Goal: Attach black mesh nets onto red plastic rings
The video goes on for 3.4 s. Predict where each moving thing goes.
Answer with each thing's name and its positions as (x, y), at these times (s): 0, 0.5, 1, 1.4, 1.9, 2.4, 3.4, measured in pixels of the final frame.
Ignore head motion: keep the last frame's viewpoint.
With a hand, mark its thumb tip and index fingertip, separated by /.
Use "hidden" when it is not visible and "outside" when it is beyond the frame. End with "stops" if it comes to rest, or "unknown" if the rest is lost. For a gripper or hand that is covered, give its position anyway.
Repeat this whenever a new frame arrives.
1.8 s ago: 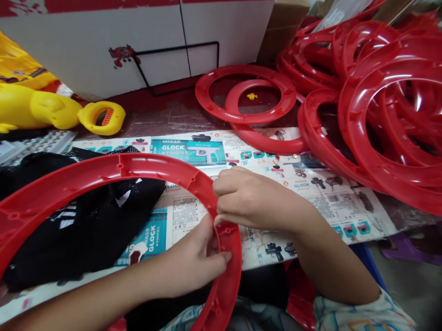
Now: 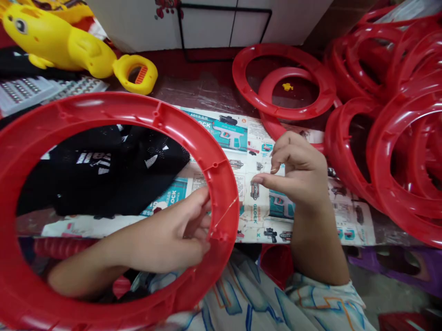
large red plastic ring: (110, 213) (107, 232) (121, 247) (122, 215) (134, 196) (139, 184) (151, 204)
left hand: (220, 247)/(237, 201) (216, 270)/(232, 235) (234, 274)/(244, 236) (238, 213)/(249, 180) (224, 214)/(235, 184) (227, 218)/(236, 188) (239, 199)/(234, 171)
right hand: (248, 178)/(275, 173) (262, 181)/(290, 178) (250, 179)/(276, 174) (251, 192)/(240, 192) (239, 183)/(234, 192) (239, 190)/(238, 197) (247, 172)/(245, 181)

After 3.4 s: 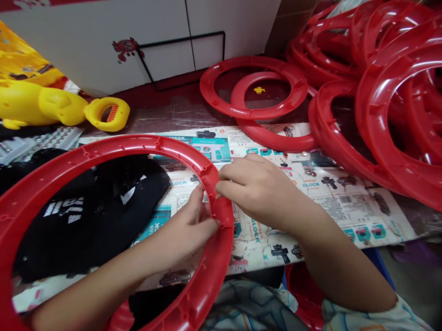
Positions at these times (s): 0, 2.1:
left hand: (226, 216)/(218, 184) (227, 223)/(217, 195)
right hand: (224, 181)/(227, 193) (218, 193)/(222, 199)

